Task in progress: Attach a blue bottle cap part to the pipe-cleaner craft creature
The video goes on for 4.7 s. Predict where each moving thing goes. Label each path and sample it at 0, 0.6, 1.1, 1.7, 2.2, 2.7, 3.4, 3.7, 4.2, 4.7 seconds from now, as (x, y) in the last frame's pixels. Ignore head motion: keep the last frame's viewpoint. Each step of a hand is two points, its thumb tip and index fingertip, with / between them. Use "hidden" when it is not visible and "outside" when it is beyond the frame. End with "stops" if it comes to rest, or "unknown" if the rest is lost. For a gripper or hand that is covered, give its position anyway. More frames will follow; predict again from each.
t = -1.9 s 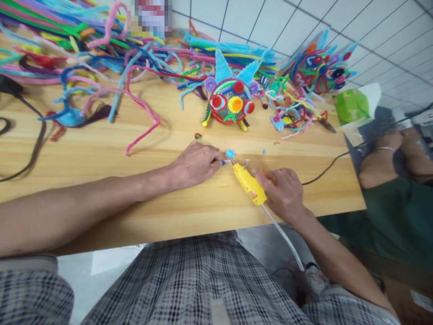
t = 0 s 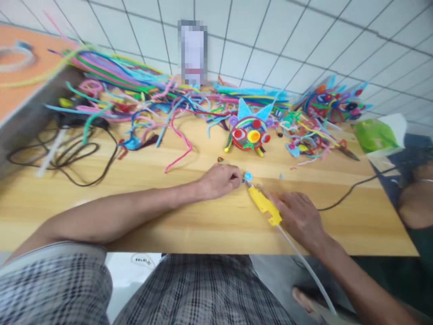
yellow hot glue gun: (265, 206) (362, 173) (356, 178) (360, 180) stops
dark blue pipe cleaner: (243, 179) (243, 176) (243, 176) (245, 172) (247, 172) (251, 170) (248, 175) (252, 171) (251, 170) (248, 175)
left hand: (236, 180)/(236, 186) (242, 177)/(239, 180) (242, 176)/(239, 177) (243, 175)/(245, 167) (247, 175)/(245, 170) (249, 177)/(245, 179) (248, 171)/(242, 168) (251, 165)/(242, 166) (256, 178)/(247, 175) (249, 181)/(242, 178)
right hand: (279, 203)/(267, 194) (352, 175)/(349, 180) (349, 182)/(359, 186) (248, 179)/(248, 179) (250, 173)/(247, 168) (247, 178)/(249, 175) (246, 180)/(249, 180) (257, 172)/(259, 172) (253, 177)/(256, 175) (252, 173)/(254, 175)

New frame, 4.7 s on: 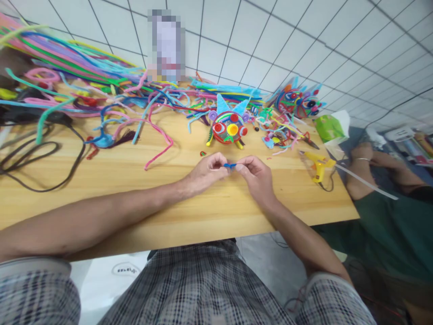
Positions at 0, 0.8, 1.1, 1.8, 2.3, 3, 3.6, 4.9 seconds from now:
dark blue pipe cleaner: (230, 166) (231, 159) (238, 166) (245, 175) (234, 176) (278, 197) (234, 176) (242, 178)
left hand: (231, 171)/(225, 169) (229, 161)/(225, 159) (233, 174)/(228, 175) (239, 182)/(237, 179) (245, 187)/(236, 193) (235, 187)/(226, 189) (247, 191)/(247, 188) (244, 183)/(239, 177)
right hand: (234, 164)/(236, 166) (248, 164)/(245, 166) (260, 157)/(256, 159) (266, 162)/(264, 163) (256, 162)/(251, 161) (281, 178)/(281, 179) (256, 165)/(252, 166) (250, 176)/(245, 176)

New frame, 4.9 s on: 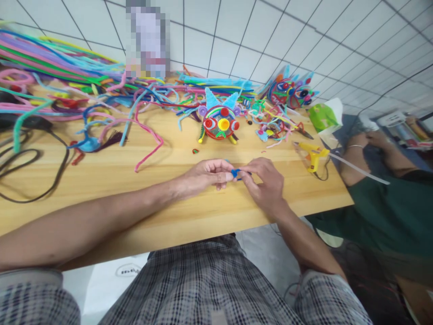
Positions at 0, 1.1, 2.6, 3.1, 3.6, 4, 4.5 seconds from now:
dark blue pipe cleaner: (235, 173) (225, 176) (233, 180) (248, 188) (233, 196) (248, 196) (247, 194)
left hand: (237, 178)/(233, 173) (231, 164)/(227, 166) (234, 169)/(228, 169) (230, 178)/(228, 173) (234, 174)/(228, 174) (226, 187)/(221, 184) (228, 185)/(218, 186)
right hand: (243, 171)/(239, 171) (232, 176)/(231, 181) (234, 171)/(230, 165) (238, 173)/(235, 164) (235, 175)/(230, 167) (238, 180)/(229, 175) (237, 177)/(226, 173)

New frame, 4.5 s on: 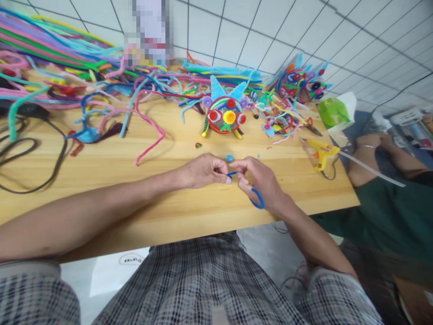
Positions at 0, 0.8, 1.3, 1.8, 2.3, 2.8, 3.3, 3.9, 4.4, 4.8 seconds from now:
dark blue pipe cleaner: (252, 191) (256, 189) (256, 190) (246, 186) (248, 177) (245, 152) (252, 119) (241, 125) (255, 100) (237, 118)
left hand: (232, 181)/(222, 182) (231, 172)/(226, 175) (234, 172)/(224, 175) (237, 163)/(226, 165) (227, 145)/(225, 150) (223, 117)/(220, 124) (240, 62)/(222, 88) (237, 74)/(234, 87) (250, 57)/(241, 75) (245, 71)/(242, 84)
right hand: (242, 174)/(231, 169) (237, 166)/(237, 169) (236, 166)/(237, 170) (234, 157)/(234, 162) (233, 144)/(233, 151) (226, 117)/(229, 123) (239, 67)/(238, 80) (248, 80)/(243, 91) (250, 71)/(248, 80) (254, 76)/(248, 84)

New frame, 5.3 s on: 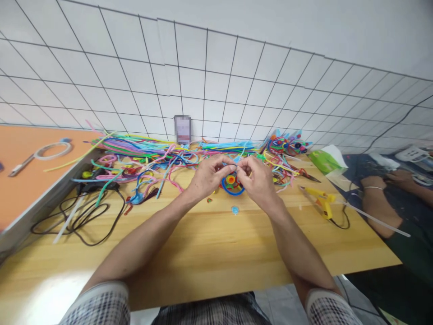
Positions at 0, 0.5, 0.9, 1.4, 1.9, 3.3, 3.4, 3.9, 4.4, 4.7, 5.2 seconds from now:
dark blue pipe cleaner: (229, 188) (229, 186) (229, 189) (231, 188) (228, 189) (228, 176) (229, 177) (234, 170) (236, 171) (234, 167) (233, 168)
left hand: (236, 166)/(234, 168) (230, 160)/(228, 166) (233, 163)/(231, 170) (237, 165)/(233, 168) (233, 162)/(229, 167) (228, 161)/(227, 167) (230, 161)/(228, 167) (230, 163)/(229, 169) (239, 167)/(233, 169) (234, 162)/(230, 169) (234, 164)/(232, 168)

